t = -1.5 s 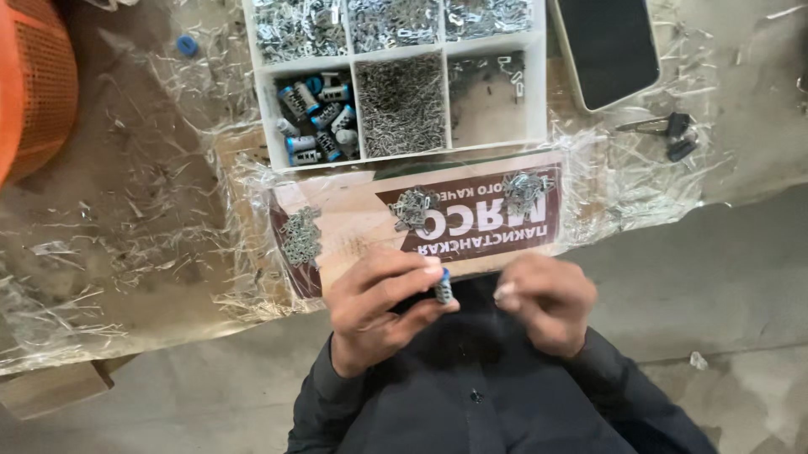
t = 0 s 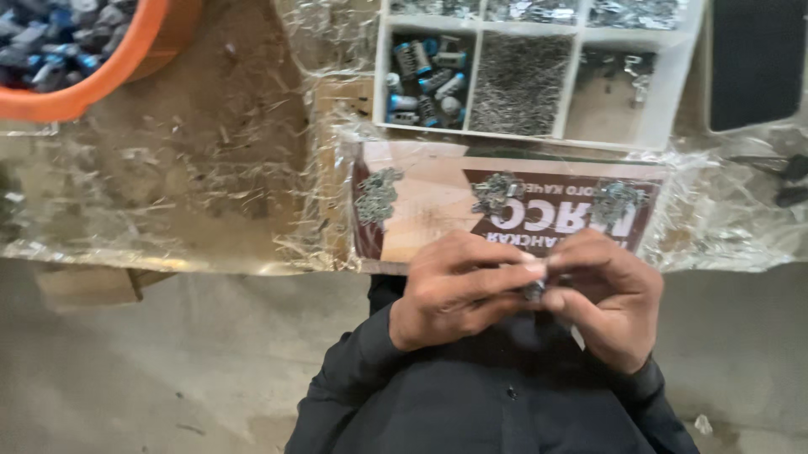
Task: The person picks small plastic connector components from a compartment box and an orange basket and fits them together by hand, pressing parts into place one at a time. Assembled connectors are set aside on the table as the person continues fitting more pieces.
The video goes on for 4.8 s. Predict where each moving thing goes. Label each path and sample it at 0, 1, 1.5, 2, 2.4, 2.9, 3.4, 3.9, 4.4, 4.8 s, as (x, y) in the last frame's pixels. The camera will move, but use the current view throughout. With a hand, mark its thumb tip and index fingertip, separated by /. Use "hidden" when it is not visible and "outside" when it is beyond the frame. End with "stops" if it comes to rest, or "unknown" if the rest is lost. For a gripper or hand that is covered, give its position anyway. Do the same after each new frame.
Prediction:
grey lock cylinder with blue cap: (534, 288) (476, 269) (520, 273) (516, 262) (489, 255) (485, 251) (488, 262) (498, 262) (488, 257) (510, 265)
left hand: (531, 307)/(536, 272) (482, 290)/(468, 256) (517, 291)/(515, 254) (515, 282)/(516, 245) (495, 278)/(482, 240) (491, 274)/(481, 233) (495, 282)/(487, 248) (503, 281)/(496, 247) (494, 277)/(482, 240) (512, 289)/(506, 248)
right hand: (545, 291)/(559, 266) (510, 284)/(519, 271) (542, 272)/(563, 269) (532, 267)/(534, 258) (510, 241)/(528, 207) (516, 280)/(532, 242) (521, 278)/(522, 250) (507, 267)/(520, 230) (509, 275)/(520, 251) (543, 271)/(557, 267)

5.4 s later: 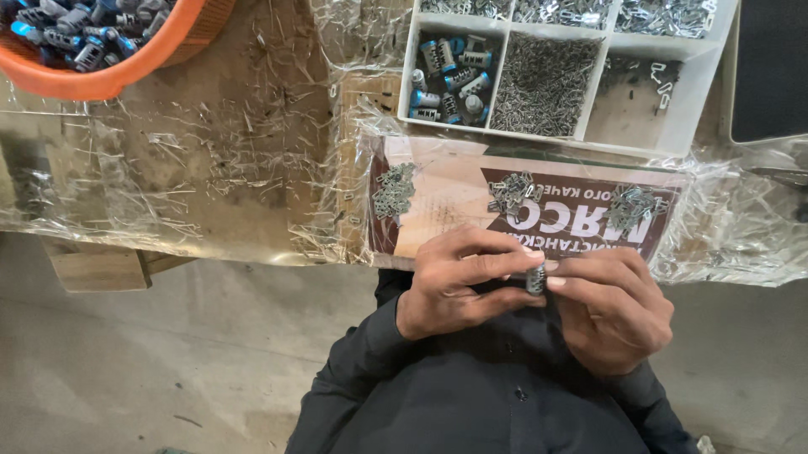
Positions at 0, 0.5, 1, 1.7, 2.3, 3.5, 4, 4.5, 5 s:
grey lock cylinder with blue cap: (535, 276) (519, 269) (512, 258) (516, 267) (538, 272) (539, 286) (532, 269) (537, 272) (547, 272)
left hand: (533, 299)/(536, 255) (522, 289)/(517, 253) (513, 280)/(510, 239) (516, 285)/(511, 248) (531, 288)/(535, 252) (538, 302)/(543, 268) (534, 293)/(535, 253) (536, 294)/(538, 256) (541, 293)/(544, 255)
right hand: (552, 269)/(560, 273) (542, 252)/(563, 220) (521, 278)/(565, 226) (505, 271)/(536, 213) (564, 296)/(583, 290) (566, 268)/(594, 245) (545, 278)/(593, 231) (554, 309)/(557, 298) (559, 295)/(580, 290)

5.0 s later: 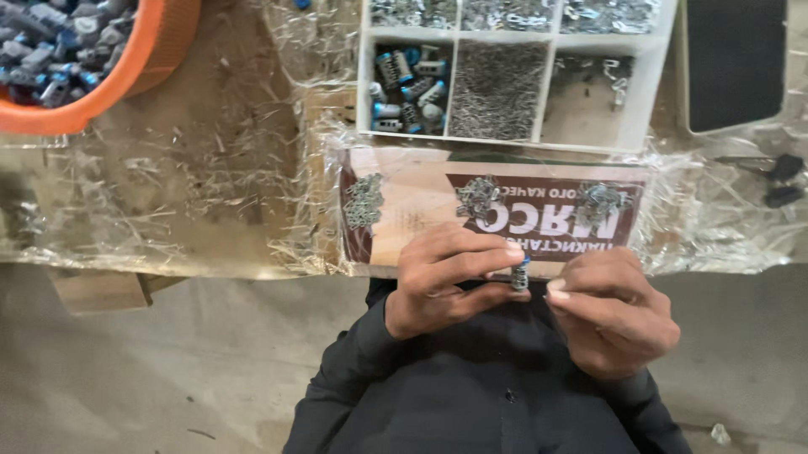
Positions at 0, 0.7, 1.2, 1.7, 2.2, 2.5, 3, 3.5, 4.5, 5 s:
grey lock cylinder with blue cap: (520, 272) (518, 277) (505, 253) (523, 226) (527, 212) (520, 207) (455, 212) (453, 220) hidden hidden
bunch of black-headed keys: (781, 177) (781, 177) (806, 175) (634, 248) (556, 207) (549, 200) (537, 239) (514, 256) hidden hidden
left hand: (518, 294)/(514, 256) (513, 295)/(513, 260) (496, 260)/(512, 242) (510, 235)/(522, 222) (511, 221)/(519, 204) (490, 217)/(501, 203) (456, 202)/(462, 191) (443, 210)/(453, 195) (388, 210)/(380, 193) (376, 186)/(371, 169)
right hand: (537, 294)/(553, 289) (530, 285)/(542, 250) (755, 187)/(800, 171) (608, 245)/(613, 226) (564, 220)/(565, 199) (545, 210)/(538, 192) (494, 236)/(504, 212) (507, 245)/(502, 229) (637, 139)/(662, 53) outside

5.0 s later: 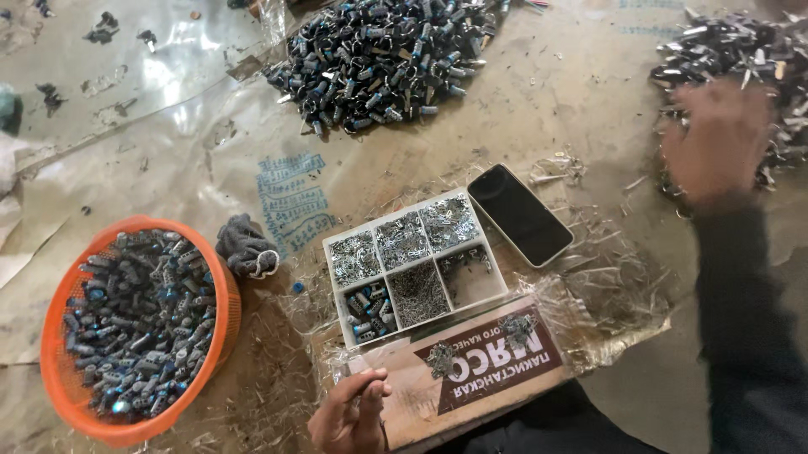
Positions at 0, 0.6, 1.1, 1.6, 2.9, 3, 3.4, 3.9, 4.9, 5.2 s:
bunch of black-headed keys: hidden hidden (516, 324) (499, 340) (617, 266) (636, 274) (630, 255) (608, 246) stops
grey lock cylinder with blue cap: hidden hidden hidden hidden hidden hidden (389, 334) (477, 327) (410, 288) (405, 287)
left hand: (374, 384)/(367, 373) (381, 351)/(373, 344) (510, 355)/(500, 315) (491, 353)/(480, 341) (391, 321)/(389, 309) (388, 315)/(386, 305) (389, 342)/(385, 331) (488, 341)/(463, 313) (426, 301)/(402, 276) (417, 299)/(394, 276)
right hand: (669, 125)/(679, 105) (604, 97)/(612, 78) (538, 319)/(537, 309) (513, 346)/(501, 320) (637, 269)/(626, 272) (644, 264)/(639, 266) (603, 255)/(616, 248) (516, 325)/(510, 302) (440, 272)/(438, 255) (422, 272)/(424, 266)

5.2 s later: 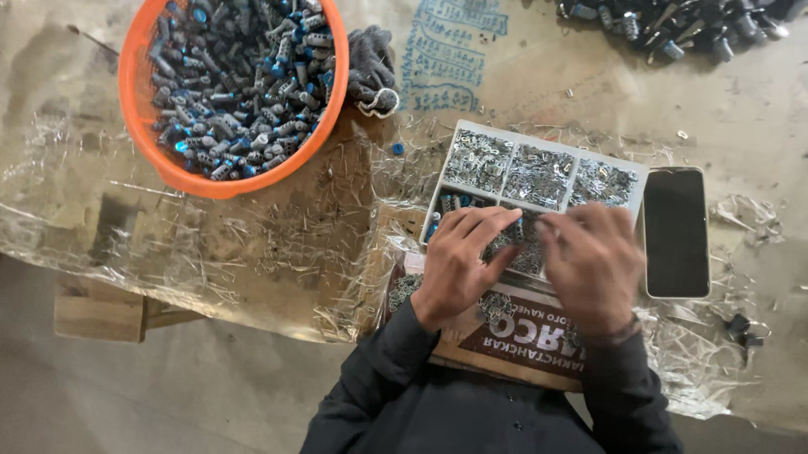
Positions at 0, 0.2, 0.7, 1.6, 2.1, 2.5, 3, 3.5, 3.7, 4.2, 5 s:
left hand: (518, 248)/(515, 212) (519, 249)/(515, 214) (513, 250)/(523, 218) (515, 254)/(517, 222) (512, 250)/(512, 217) (514, 252)/(514, 219) (515, 255)/(519, 227) (514, 249)/(512, 217) stops
right hand: (536, 224)/(543, 220) (544, 225)/(548, 220) (532, 246)/(533, 232) (538, 239)/(537, 228) (540, 220)/(545, 218) (532, 236)/(531, 230) (534, 239)/(542, 227) (536, 225)/(540, 216) (535, 226)/(537, 220) (533, 230)/(531, 228) (537, 236)/(534, 237)

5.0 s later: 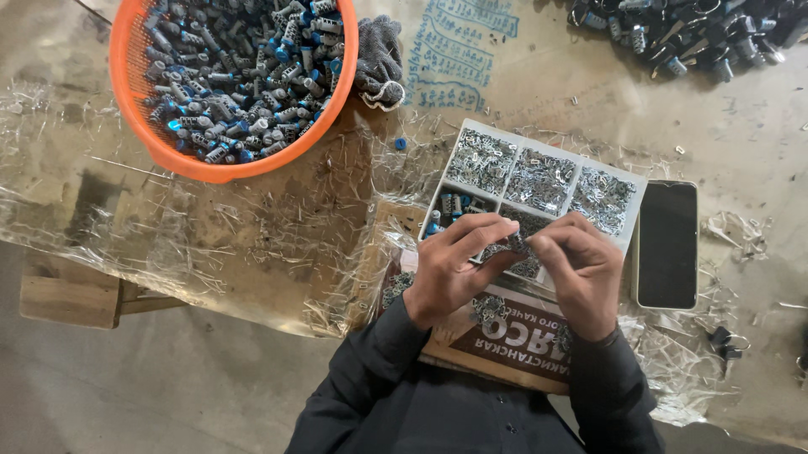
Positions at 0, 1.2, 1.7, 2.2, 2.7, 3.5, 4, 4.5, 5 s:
grey lock cylinder with blue cap: (516, 240) (512, 231) (517, 234) (512, 235) (513, 237) (518, 236) (513, 233) (512, 235) (518, 256)
left hand: (514, 257)/(513, 226) (514, 248)/(514, 213) (516, 249)/(516, 218) (513, 247)/(515, 217) (518, 249)/(514, 220) (517, 251)/(514, 220) (516, 246)/(512, 216) (514, 245)/(513, 218) (518, 274)/(516, 239)
right hand: (536, 240)/(532, 241) (544, 230)/(547, 231) (534, 233)/(532, 228) (526, 236)/(527, 228) (531, 237)/(529, 232) (527, 224)/(532, 215) (532, 237)/(528, 228) (526, 240)/(529, 231) (530, 258)/(532, 234)

